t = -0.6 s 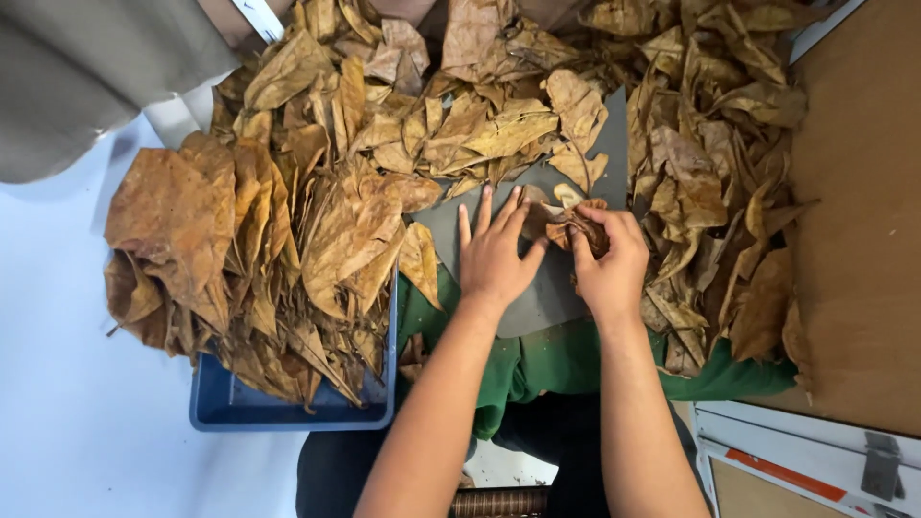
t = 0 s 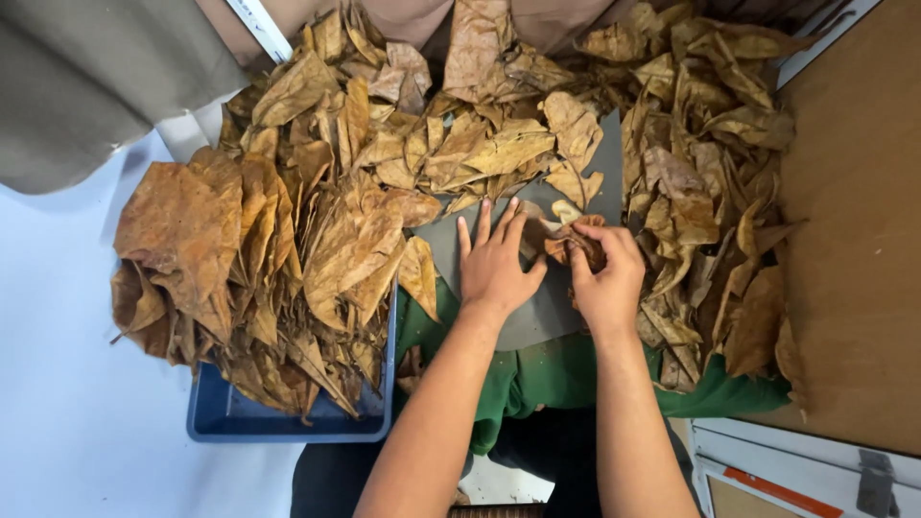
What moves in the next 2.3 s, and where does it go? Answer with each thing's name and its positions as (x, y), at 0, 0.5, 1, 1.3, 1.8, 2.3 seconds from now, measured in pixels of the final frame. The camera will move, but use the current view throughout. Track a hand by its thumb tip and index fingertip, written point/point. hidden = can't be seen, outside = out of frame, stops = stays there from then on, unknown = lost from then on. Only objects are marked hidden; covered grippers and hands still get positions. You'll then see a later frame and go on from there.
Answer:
crumpled brown-stained rag: (573, 239) (586, 232) (534, 194) (540, 249) (528, 208) (530, 191)
left hand: (543, 262)/(525, 215) (540, 268)/(500, 207) (537, 271)/(499, 208) (537, 270)/(501, 204) (537, 268)/(503, 219) (533, 263)/(502, 204)
right hand: (573, 248)/(577, 229) (586, 238)/(591, 223) (529, 195)/(524, 186) (552, 259)/(541, 253) (534, 214)/(526, 201) (527, 196)/(521, 185)

